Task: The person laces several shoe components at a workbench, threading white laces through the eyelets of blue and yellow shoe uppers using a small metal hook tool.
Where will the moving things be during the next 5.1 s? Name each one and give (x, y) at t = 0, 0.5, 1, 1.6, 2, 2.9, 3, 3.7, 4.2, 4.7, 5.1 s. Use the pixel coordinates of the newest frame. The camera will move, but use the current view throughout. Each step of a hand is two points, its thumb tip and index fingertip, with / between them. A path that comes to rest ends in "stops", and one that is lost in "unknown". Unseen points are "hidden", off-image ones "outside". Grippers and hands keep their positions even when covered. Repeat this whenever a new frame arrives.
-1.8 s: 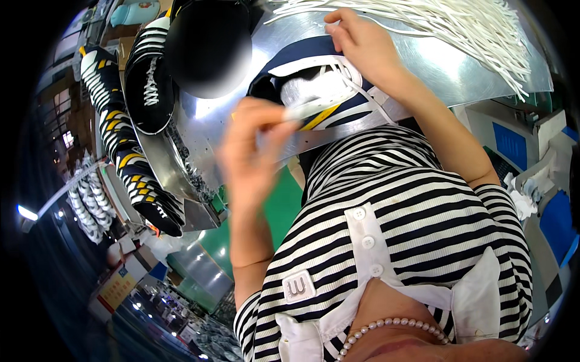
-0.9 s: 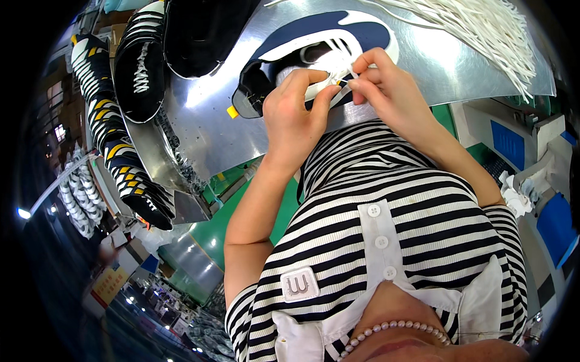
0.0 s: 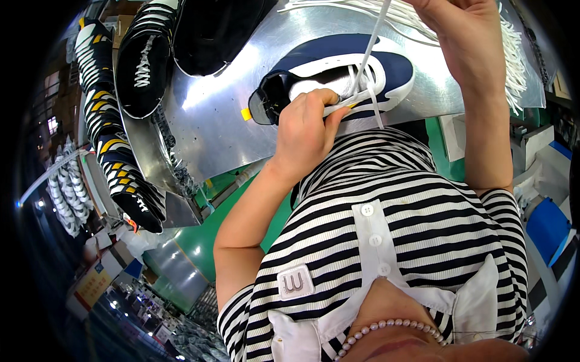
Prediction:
navy, white and yellow shoe upper: (332, 78) (320, 88) (324, 77) (331, 72) (328, 62) (320, 54) (317, 51) (320, 54) (315, 61) (322, 61) (311, 61)
white shoelace: (362, 71) (347, 86) (344, 88) (348, 69) (351, 60) (353, 65) (346, 47) (344, 48) (336, 48) (360, 86) (341, 82)
small metal hook tool: (343, 65) (344, 48) (338, 68) (390, 48) (381, 91) (389, 99) (380, 60) (387, 74) (355, 70) (436, 30) (339, 57)
left hand: (348, 114)/(332, 98) (329, 77)/(308, 68) (330, 87)/(316, 72) (314, 73)/(293, 53) (346, 85)/(335, 73) (333, 69)/(324, 55) (334, 70)/(326, 58) (344, 73)/(328, 66) (342, 80)/(330, 73) (336, 91)/(337, 87) (328, 87)/(330, 82)
right hand: (372, 16)/(358, 9) (333, 60)/(329, 55) (343, 78)/(344, 65) (372, 53)/(381, 47) (371, 101)/(382, 97) (367, 110)/(363, 105) (362, 70)/(359, 64) (374, 68)/(376, 62) (354, 71)/(358, 67) (420, 42)/(413, 28) (341, 69)/(334, 57)

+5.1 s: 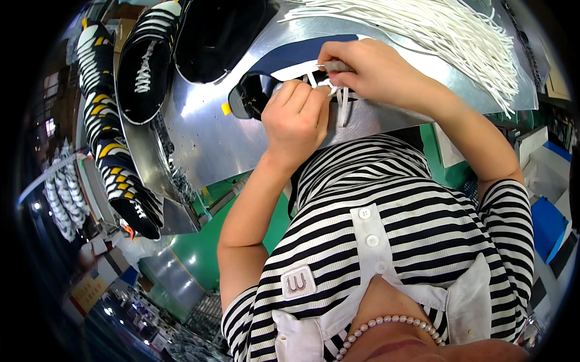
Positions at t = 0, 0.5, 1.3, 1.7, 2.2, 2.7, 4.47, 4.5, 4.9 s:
navy, white and yellow shoe upper: (308, 71) (326, 66) (302, 82) (297, 84) (304, 82) (317, 85) (312, 64) stops
white shoelace: (337, 91) (332, 85) (322, 75) (327, 81) (329, 86) (339, 87) (334, 65) (334, 63) (319, 57)
small metal hook tool: (335, 66) (335, 56) (333, 38) (338, 51) (345, 55) (352, 58) (371, 87) (366, 89) (351, 65)
left hand: (324, 96)/(327, 91) (336, 100)/(335, 89) (308, 64)/(294, 55) (323, 73)/(296, 58) (319, 81)/(306, 63) (326, 79)/(295, 53) (320, 99)/(309, 82) (321, 97)/(310, 80) (327, 87)/(312, 76)

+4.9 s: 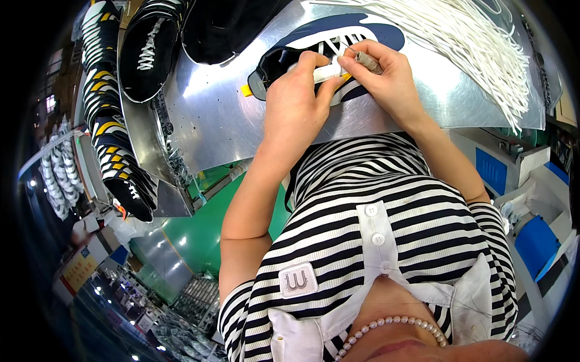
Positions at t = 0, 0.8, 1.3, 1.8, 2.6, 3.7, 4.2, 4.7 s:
navy, white and yellow shoe upper: (324, 56) (327, 52) (330, 68) (330, 57) (147, 47) stops
white shoelace: (335, 49) (341, 50) (349, 65) (353, 31) (147, 46) stops
small metal hook tool: (365, 61) (375, 39) (380, 26) (425, 22) (338, 75) (352, 52) (361, 52) (362, 53)
navy, white and yellow shoe upper: (225, 25) (225, 25) (225, 25) (225, 25) (225, 25) (292, 85) (312, 60) (306, 63)
white shoelace: hidden hidden hidden hidden (399, 50) (358, 95) (354, 75) (353, 79)
left hand: (338, 80)/(323, 67) (342, 80)/(339, 65) (326, 110)/(324, 90) (266, 81)/(295, 62) (172, 8)/(162, 11) (300, 53)/(296, 71) (317, 41)/(338, 50) (326, 52)/(327, 46)
right hand: (342, 63)/(344, 62) (352, 74)/(356, 75) (377, 29)/(376, 18) (424, 5)/outside (342, 79)/(339, 70) (337, 56)/(334, 58) (344, 56)/(343, 61) (353, 63)/(348, 57)

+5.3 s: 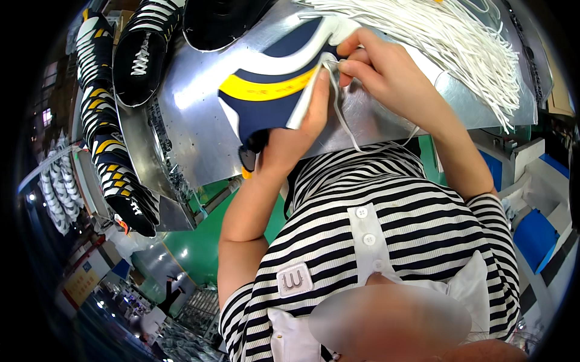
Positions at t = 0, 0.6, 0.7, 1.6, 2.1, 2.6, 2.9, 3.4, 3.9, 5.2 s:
small metal hook tool: (344, 62) (374, 38) (366, 27) (412, 147) (352, 39) (354, 35) (354, 41) (351, 78) (397, 86) (379, 45)
navy, white and yellow shoe upper: (283, 86) (293, 77) (290, 71) (288, 46) (306, 76) (302, 78) (299, 79) (307, 76) (293, 70) (306, 70)
white shoelace: (339, 107) (343, 115) (342, 113) (381, 104) (336, 63) (335, 57) (338, 56) (334, 53) (331, 73) (346, 111)
left hand: (327, 76)/(326, 61) (299, 63)/(302, 71) (305, 78)/(299, 73) (277, 75)/(267, 65) (333, 81)/(318, 70) (338, 75)/(325, 75) (333, 70)/(314, 77) (336, 77)/(324, 75) (311, 101)/(318, 88) (325, 79)/(323, 79)
right hand: (344, 65)/(344, 54) (345, 58)/(349, 37) (342, 44)/(349, 29) (393, 150)/(393, 142) (329, 49)/(327, 43) (331, 38)/(329, 31) (343, 47)/(344, 42) (355, 80)/(362, 80) (380, 85)/(382, 71) (351, 56)/(359, 40)

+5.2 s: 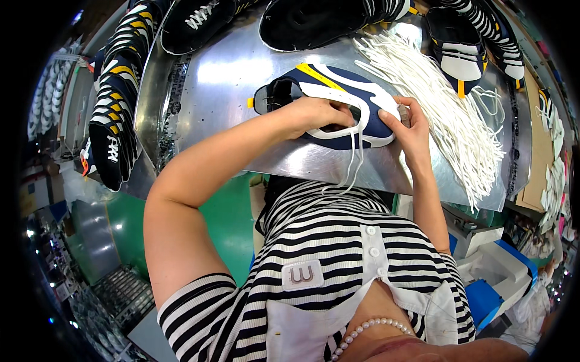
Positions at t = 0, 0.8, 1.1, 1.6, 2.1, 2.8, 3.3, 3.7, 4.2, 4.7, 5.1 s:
small metal hook tool: (403, 113) (441, 135) (417, 130) (399, 124) (379, 117) (388, 135) (381, 137) (379, 134) hidden hidden hidden
navy, white and yellow shoe upper: (333, 107) (372, 123) (356, 123) (369, 119) (338, 120) (350, 122) (352, 127) (346, 123) (338, 128) stops
white shoelace: (355, 154) (274, 88) (345, 126) (353, 136) (359, 143) (373, 139) (375, 146) (370, 147) (351, 140) (349, 133) (347, 138)
left hand: (352, 121)/(349, 120) (169, 66)/(168, 65) (298, 106)/(300, 103) (373, 111)/(374, 101) (323, 115)/(323, 106) (362, 118)/(360, 124) (367, 129)/(365, 130) (359, 129)/(356, 125) (337, 113)/(336, 118) (343, 116)/(344, 97) (348, 122)/(349, 110)
right hand: (380, 113)/(389, 103) (423, 133)/(424, 127) (403, 129)/(408, 121) (378, 121)/(383, 106) (366, 111)/(362, 110) (374, 134)/(383, 120) (372, 139)/(380, 127) (379, 137)/(380, 133) (373, 129)/(377, 112) (359, 105)/(361, 97) (358, 104)/(362, 97)

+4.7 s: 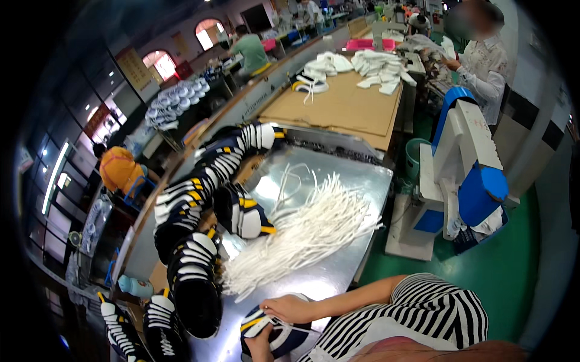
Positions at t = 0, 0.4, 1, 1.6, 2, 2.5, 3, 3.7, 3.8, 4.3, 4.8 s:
small metal hook tool: hidden hidden hidden (270, 294) (263, 296) (276, 293) (300, 323) hidden hidden hidden (258, 265)
navy, white and yellow shoe upper: (274, 329) (276, 329) (279, 326) (280, 325) (280, 330) (272, 329) (274, 330) (273, 328) (278, 323) (281, 320) (287, 319)
white shoelace: (283, 324) (287, 325) (275, 326) (269, 321) (232, 339) (282, 318) (281, 318) (271, 321) (277, 317) (297, 334) (285, 317)
left hand: (269, 324)/(259, 316) (274, 323)/(269, 316) (264, 358)/(261, 357) (247, 340)/(250, 334) outside (290, 333)/(285, 334) (287, 332)/(279, 334) (285, 334)/(282, 332) (287, 334)/(281, 333) (292, 338)/(289, 340) (296, 336)/(289, 337)
right hand: (264, 314)/(260, 308) (266, 311)/(264, 304) (268, 293)/(263, 287) (273, 298)/(268, 294) (264, 301)/(263, 296) (279, 299)/(273, 294) (301, 325)/(300, 322) (289, 330)/(285, 319) (294, 327)/(288, 317) (291, 331)/(286, 327) (255, 295)/(251, 292)

